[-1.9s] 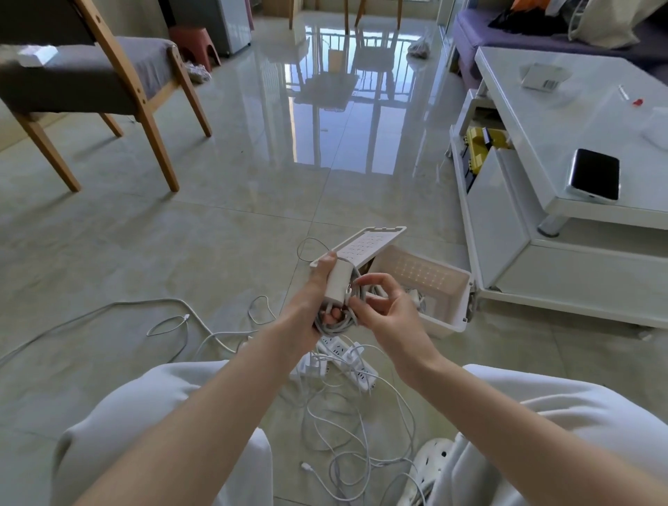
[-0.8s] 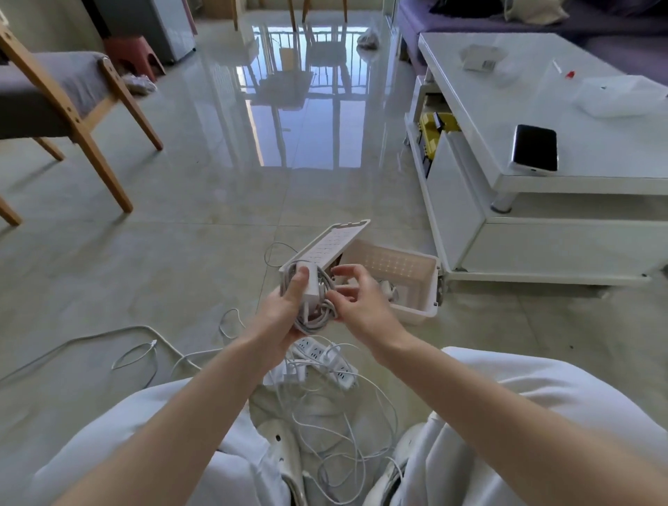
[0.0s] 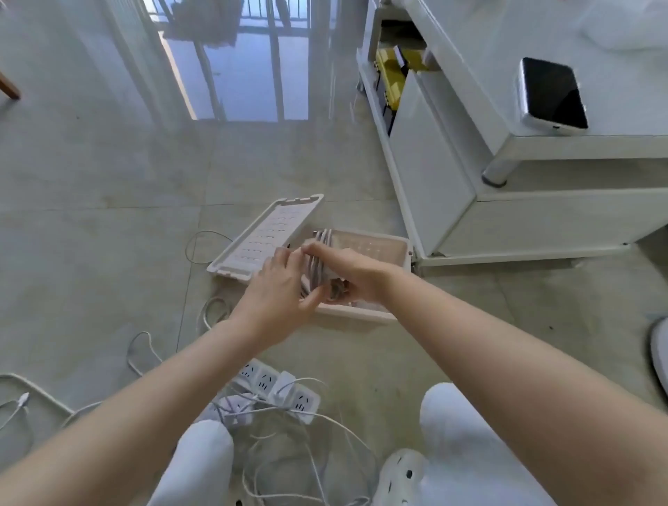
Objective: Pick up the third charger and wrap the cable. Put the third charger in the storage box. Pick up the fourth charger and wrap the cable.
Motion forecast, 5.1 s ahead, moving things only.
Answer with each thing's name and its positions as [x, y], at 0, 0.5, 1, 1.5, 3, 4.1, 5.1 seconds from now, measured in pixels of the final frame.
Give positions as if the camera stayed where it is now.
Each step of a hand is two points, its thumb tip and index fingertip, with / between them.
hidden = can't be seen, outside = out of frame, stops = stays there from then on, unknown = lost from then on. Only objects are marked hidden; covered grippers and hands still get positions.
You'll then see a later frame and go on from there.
small white charger with coiled cable: [319, 269] [376, 277] [369, 283] [375, 289] stops
large white square charger with long cable: [281, 388] [281, 388] [281, 388] [281, 388] hidden [310, 346] [194, 297]
left hand: [326, 281]/[307, 249] [312, 304]/[324, 291] [299, 302]/[324, 286] [268, 335]/[278, 328] [282, 356]/[286, 340] [295, 361]/[287, 341] [196, 269]/[246, 307]
right hand: [299, 247]/[299, 268] [355, 273]/[395, 278] [354, 288]/[383, 283] [301, 359]/[275, 357] [299, 347]/[294, 348] [301, 357]/[316, 329] [247, 381]/[233, 400]

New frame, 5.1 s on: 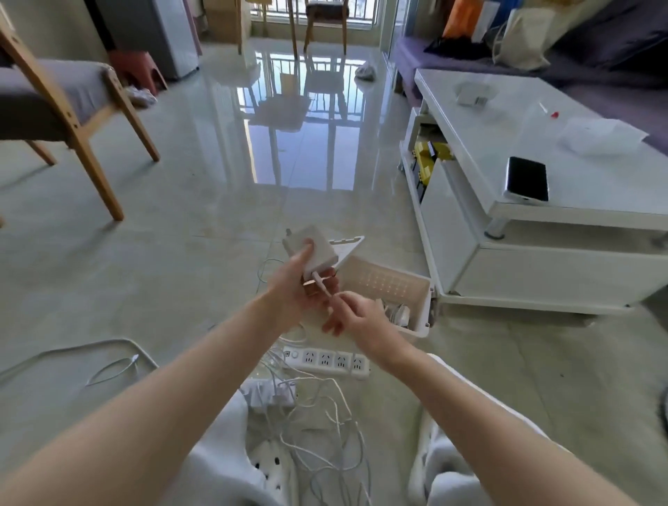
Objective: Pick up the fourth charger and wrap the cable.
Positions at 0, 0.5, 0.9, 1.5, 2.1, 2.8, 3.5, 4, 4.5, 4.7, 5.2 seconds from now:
large white square charger with long cable: [312, 251] [335, 299] [320, 361] [307, 307] [307, 297] [322, 353] [261, 382] [325, 323] [324, 318] [304, 343] [308, 314]
left hand: [313, 241]/[332, 264] [344, 283]/[330, 319] [336, 357]/[319, 361] [311, 287]/[309, 306] [294, 280]/[316, 310] [322, 325]/[319, 367] [280, 353]/[247, 386] [317, 288]/[319, 329] [318, 282]/[322, 328] [313, 305]/[305, 336] [320, 305]/[285, 300]
right hand: [328, 298]/[320, 307] [345, 351]/[360, 369] [349, 328]/[355, 355] [319, 372]/[310, 388] [317, 372]/[324, 385] [318, 380]/[321, 370] [389, 338]/[381, 338] [358, 357]/[345, 318] [327, 365]/[333, 388] [341, 341]/[345, 360] [332, 321]/[325, 335]

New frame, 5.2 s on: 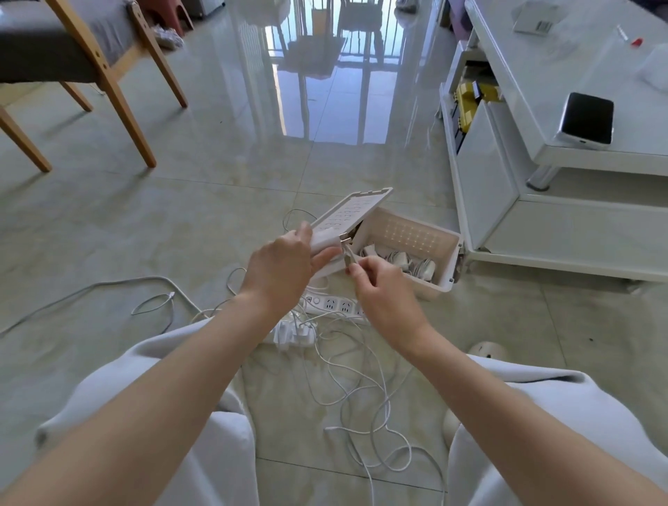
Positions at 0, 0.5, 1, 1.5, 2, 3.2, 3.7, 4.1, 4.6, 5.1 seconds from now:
large white square charger with long cable: [326, 250] [307, 241] [302, 215] [323, 272] [310, 285] [329, 255] [331, 283] [325, 257] [315, 222] [328, 223]
left hand: [339, 243]/[305, 238] [314, 227]/[288, 240] [279, 199]/[312, 212] [341, 248]/[337, 284] [325, 259]/[298, 279] [329, 237]/[344, 266] [341, 249]/[334, 271] [324, 238]/[303, 245] [319, 210]/[300, 220] [305, 208]/[337, 219]
right hand: [351, 260]/[344, 274] [325, 301]/[315, 327] [312, 331]/[305, 339] [357, 298]/[368, 316] [359, 276]/[370, 292] [374, 284]/[372, 302] [384, 263]/[383, 273] [381, 266]/[371, 273] [363, 264]/[345, 259] [320, 317]/[306, 336]

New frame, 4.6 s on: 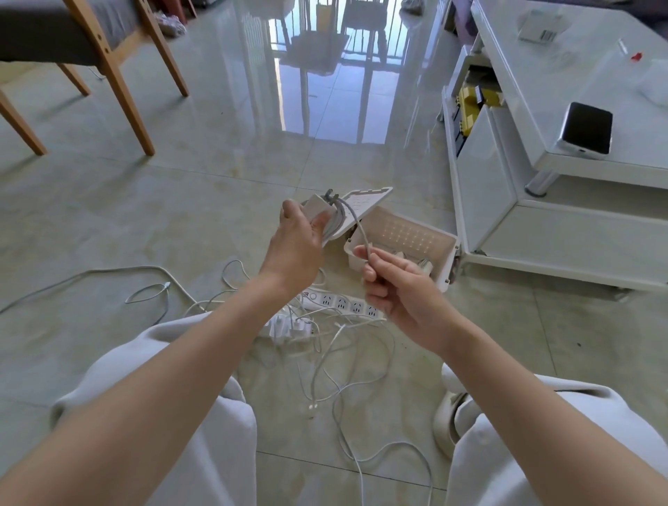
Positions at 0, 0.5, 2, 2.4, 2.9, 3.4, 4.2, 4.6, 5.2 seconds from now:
large white square charger with long cable: [322, 216] [334, 218] [328, 242] [341, 243] [339, 238] [335, 257] [327, 243] [343, 251] [345, 309]
left hand: [325, 205]/[305, 214] [311, 202]/[342, 215] [321, 236]/[312, 228] [338, 218]/[326, 236] [324, 219]/[349, 229] [337, 234]/[350, 267] [320, 215]/[340, 248] [342, 219]/[355, 251] [364, 271]/[347, 306]
right hand: [367, 260]/[350, 254] [322, 310]/[308, 329] [344, 290]/[341, 307] [326, 309]/[320, 309] [328, 304]/[321, 310] [345, 319]/[340, 322] [391, 342]/[372, 346] [334, 344]/[335, 342] [371, 304]/[375, 319]

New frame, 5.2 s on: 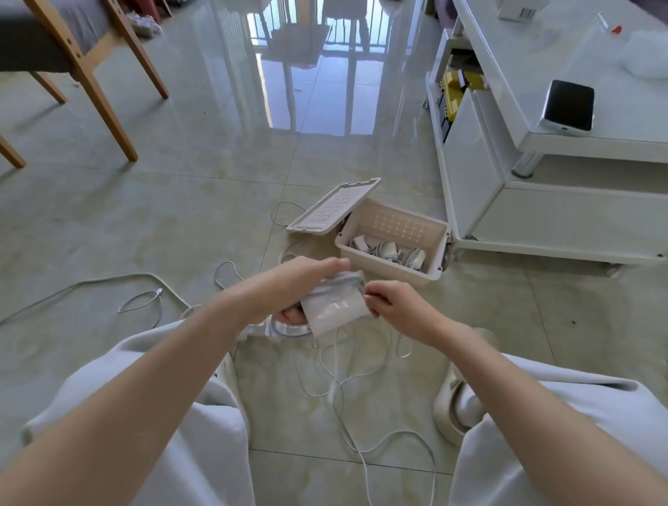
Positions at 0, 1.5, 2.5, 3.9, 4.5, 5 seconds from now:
large white square charger with long cable: [334, 304] [332, 238] [318, 242] [341, 282] [320, 265] [316, 278]
left hand: [350, 264]/[335, 301] [302, 214]/[337, 232] [318, 216]/[337, 247] [364, 259]/[350, 272] [330, 257]/[328, 256] [330, 271]/[323, 275]
right hand: [361, 297]/[365, 312] [335, 303]/[324, 310] [353, 289]/[354, 303] [364, 265]/[365, 288] [388, 284]/[385, 298] [411, 260]/[407, 260]

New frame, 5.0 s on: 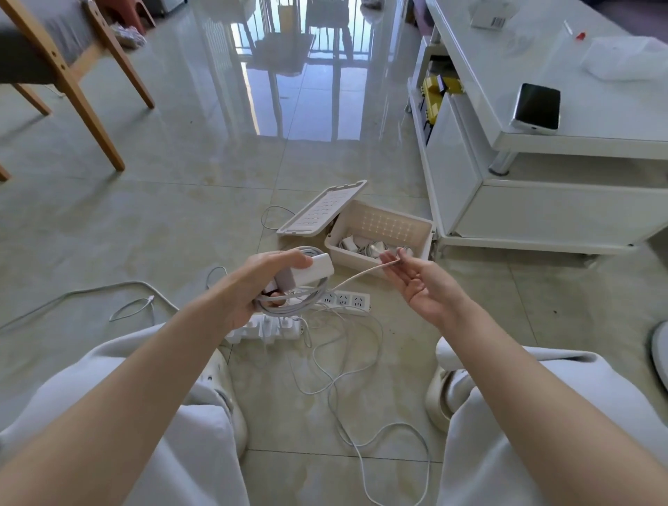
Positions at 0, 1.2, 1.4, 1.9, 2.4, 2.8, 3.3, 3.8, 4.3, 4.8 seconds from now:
large white square charger with long cable: [306, 273] [253, 275] [258, 281] [271, 281] [327, 292] [334, 312] [322, 317] [302, 308] [300, 340] [328, 329]
left hand: [318, 265]/[312, 270] [238, 252]/[255, 270] [246, 257]/[264, 278] [256, 252]/[294, 265] [326, 267]/[325, 279] [341, 284]/[329, 309] [325, 292]/[321, 314] [301, 289]/[300, 296] [315, 321]/[314, 315] [324, 319]/[344, 304]
right hand: [395, 254]/[392, 254] [304, 321]/[291, 320] [292, 316]/[281, 315] [288, 312]/[279, 325] [319, 330]/[315, 313] [348, 324]/[361, 334] [336, 322]/[355, 305] [299, 312]/[309, 317] [315, 311]/[329, 310] [358, 302]/[362, 299]

